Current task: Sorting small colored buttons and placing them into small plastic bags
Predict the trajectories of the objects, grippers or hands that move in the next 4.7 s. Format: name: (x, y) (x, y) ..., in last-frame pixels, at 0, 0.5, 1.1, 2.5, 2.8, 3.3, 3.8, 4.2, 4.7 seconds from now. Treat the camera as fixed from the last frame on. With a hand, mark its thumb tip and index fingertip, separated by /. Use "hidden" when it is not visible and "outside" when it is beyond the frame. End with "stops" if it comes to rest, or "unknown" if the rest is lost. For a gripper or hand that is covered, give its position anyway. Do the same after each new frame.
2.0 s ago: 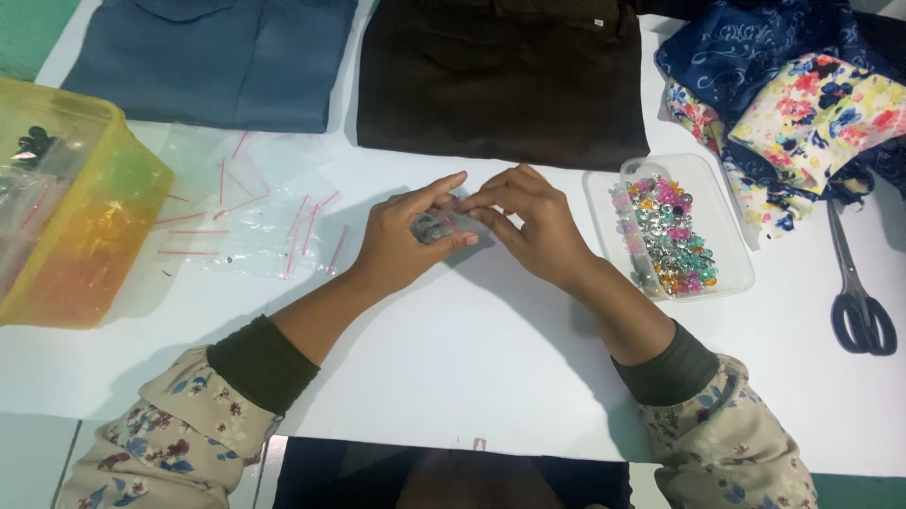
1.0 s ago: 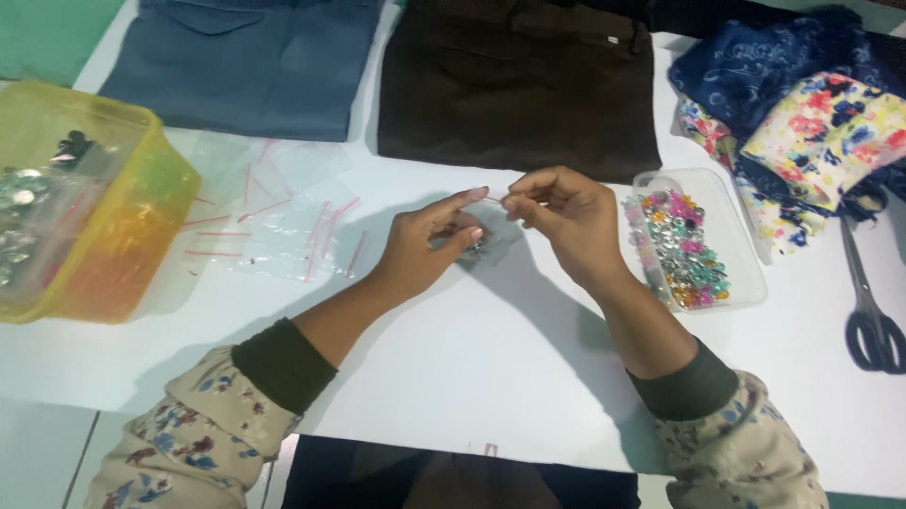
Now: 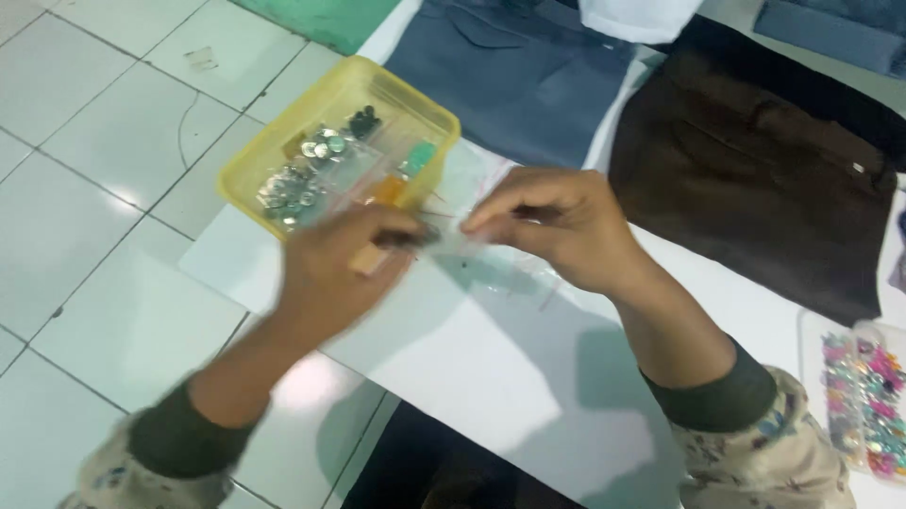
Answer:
small zip bag of dark silver buttons: (444, 240) (275, 188) (298, 197) hidden hidden hidden hidden hidden hidden
left hand: (410, 245)/(419, 226) (232, 175)/(252, 179) (275, 206)/(270, 196) (839, 365)/(857, 354) (896, 400)/outside (861, 358)/(901, 354) (862, 360)/(878, 367) (871, 367)/(899, 366) (889, 375)/outside
right hand: (470, 236)/(468, 225) (317, 210)/(304, 207) (336, 197)/(313, 181) outside outside outside outside outside outside

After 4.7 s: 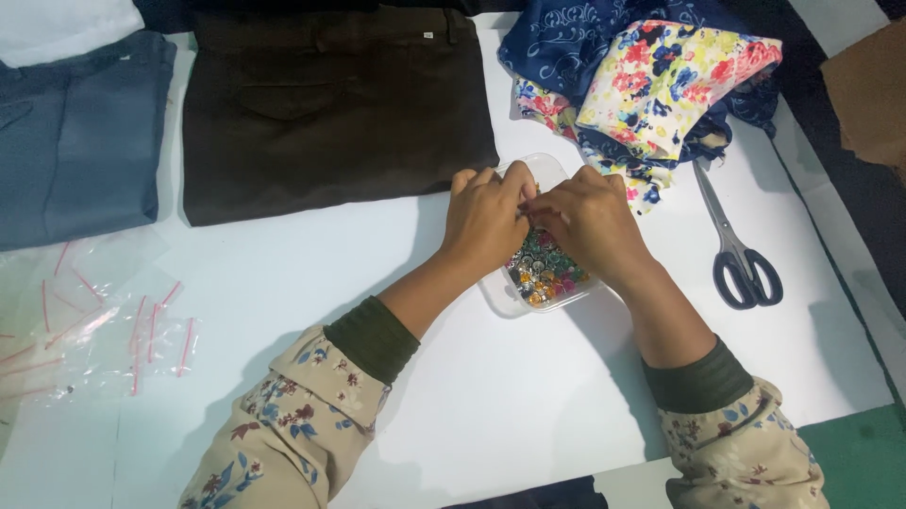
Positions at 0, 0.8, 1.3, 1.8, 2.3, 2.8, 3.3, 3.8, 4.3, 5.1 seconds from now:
left hand: (523, 217)/(525, 196) (350, 275)/(332, 248) (345, 274)/(324, 240) (374, 270)/(371, 244) (503, 200)/(510, 194) (507, 201)/(509, 205) (513, 199)/(519, 187) (507, 200)/(512, 193) (505, 225)/(515, 210) (506, 229)/(519, 212)
right hand: (538, 222)/(534, 210) (373, 264)/(365, 264) (359, 269)/(348, 257) (401, 236)/(385, 224) (527, 186)/(519, 180) (529, 192)/(526, 188) (544, 196)/(527, 179) (539, 190)/(529, 168) (554, 232)/(539, 223) (553, 232)/(543, 220)

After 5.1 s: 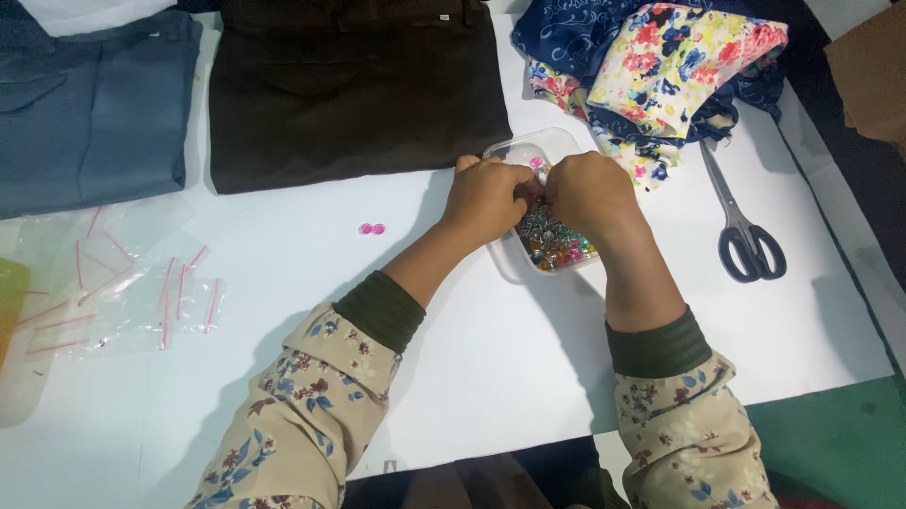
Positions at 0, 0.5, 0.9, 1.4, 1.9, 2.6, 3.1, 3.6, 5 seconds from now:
pink button: hidden (500, 182) (375, 225) (366, 234) stops
left hand: (518, 200)/(531, 184) (507, 193)/(505, 173) (367, 231)/(364, 223) (361, 246)/(356, 236) (354, 245)/(351, 231) (433, 225)/(436, 212) (503, 179)/(509, 175) (504, 178)/(508, 182) (358, 263)/(358, 246)
right hand: (565, 202)/(554, 192) (531, 171)/(523, 153) (408, 228)/(387, 208) (380, 238)/(361, 214) (379, 244)/(363, 219) (516, 158)/(500, 147) (530, 162)/(521, 158) (530, 169)/(528, 161) (389, 253)/(385, 242)

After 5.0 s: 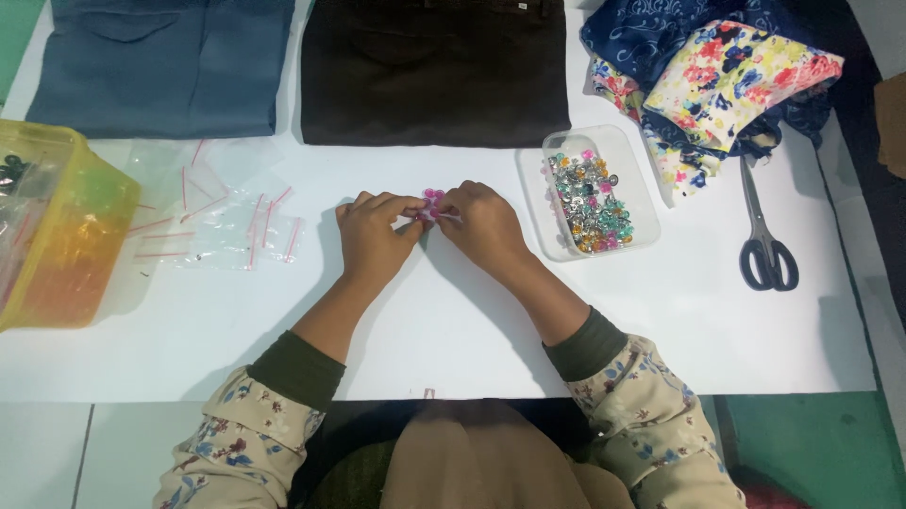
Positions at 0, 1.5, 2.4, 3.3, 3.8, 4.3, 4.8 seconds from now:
pink button: hidden hidden (607, 202) (493, 213) (433, 219) stops
left hand: (418, 223)/(422, 208) (568, 200)/(573, 201) (573, 203)/(598, 173) (416, 240)/(418, 211) (412, 228)/(406, 208) (341, 244)/(336, 220) (270, 252)/(263, 234)
right hand: (445, 218)/(443, 208) (601, 208)/(594, 193) (605, 206)/(607, 183) (432, 226)/(427, 213) (433, 225)/(427, 209) (387, 258)/(373, 261) (286, 237)/(276, 224)

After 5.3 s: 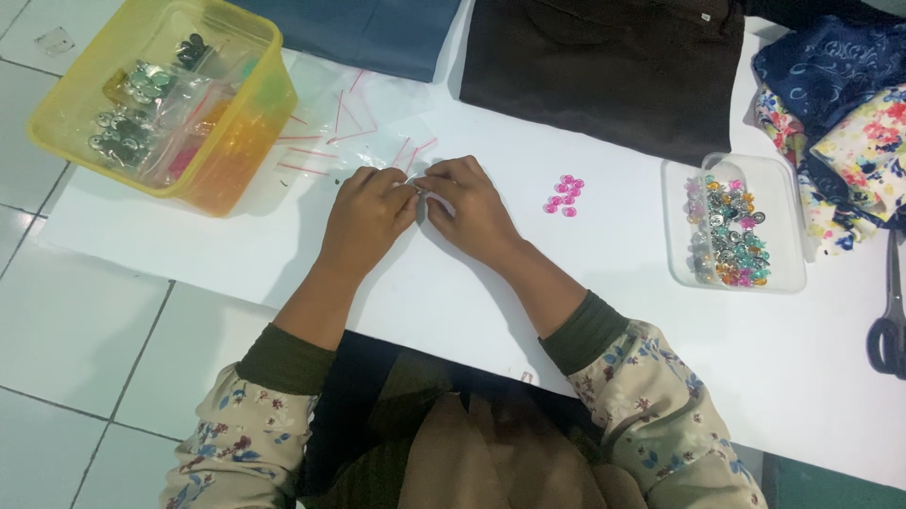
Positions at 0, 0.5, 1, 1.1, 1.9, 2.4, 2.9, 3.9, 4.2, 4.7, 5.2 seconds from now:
small clear zip bag with red seal: (411, 187) (418, 187) (466, 183) (488, 168) (513, 178) (514, 186) (515, 182) (521, 190) stops
left hand: (415, 196)/(412, 192) (419, 189)/(417, 182) (471, 174)/(455, 174) (500, 152)/(480, 156) (512, 158)/(509, 175) (531, 207)/(542, 164) (525, 192)/(547, 162) (545, 208)/(555, 170) (555, 218)/(562, 158) stops
right hand: (429, 197)/(420, 184) (437, 182)/(432, 180) (481, 185)/(476, 176) (515, 170)/(518, 149) (536, 172)/(541, 168) (520, 185)/(530, 172) (525, 186)/(537, 169) (558, 208)/(557, 197) (561, 196)/(566, 181) (567, 207)/(567, 197) (568, 193)/(573, 180)

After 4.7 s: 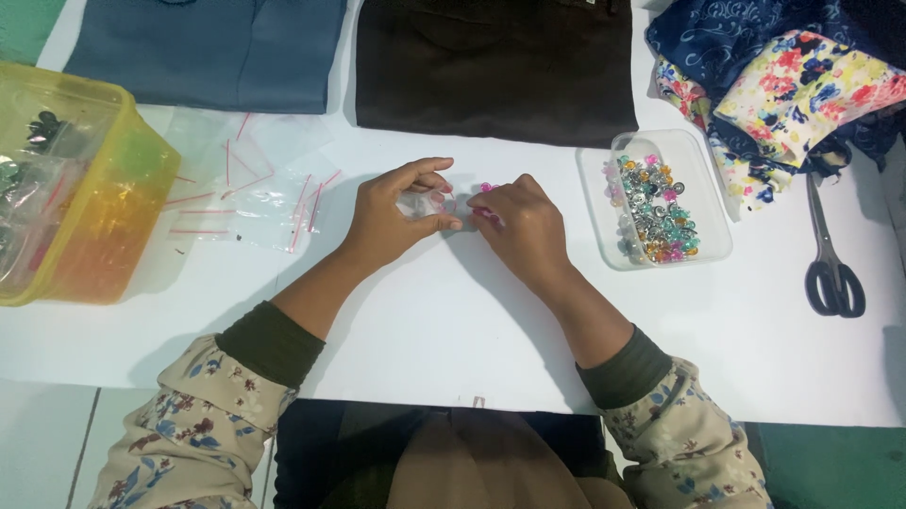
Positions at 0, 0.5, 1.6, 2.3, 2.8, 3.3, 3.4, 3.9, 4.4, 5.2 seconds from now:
right hand: (479, 214)/(476, 204) (467, 203)/(465, 190) (497, 224)/(494, 215) (461, 204)/(458, 196) (493, 210)/(492, 198) (482, 208)/(484, 200) (469, 206)/(470, 198) (488, 197)/(484, 190) (480, 194)/(472, 183) (485, 200)/(482, 181)

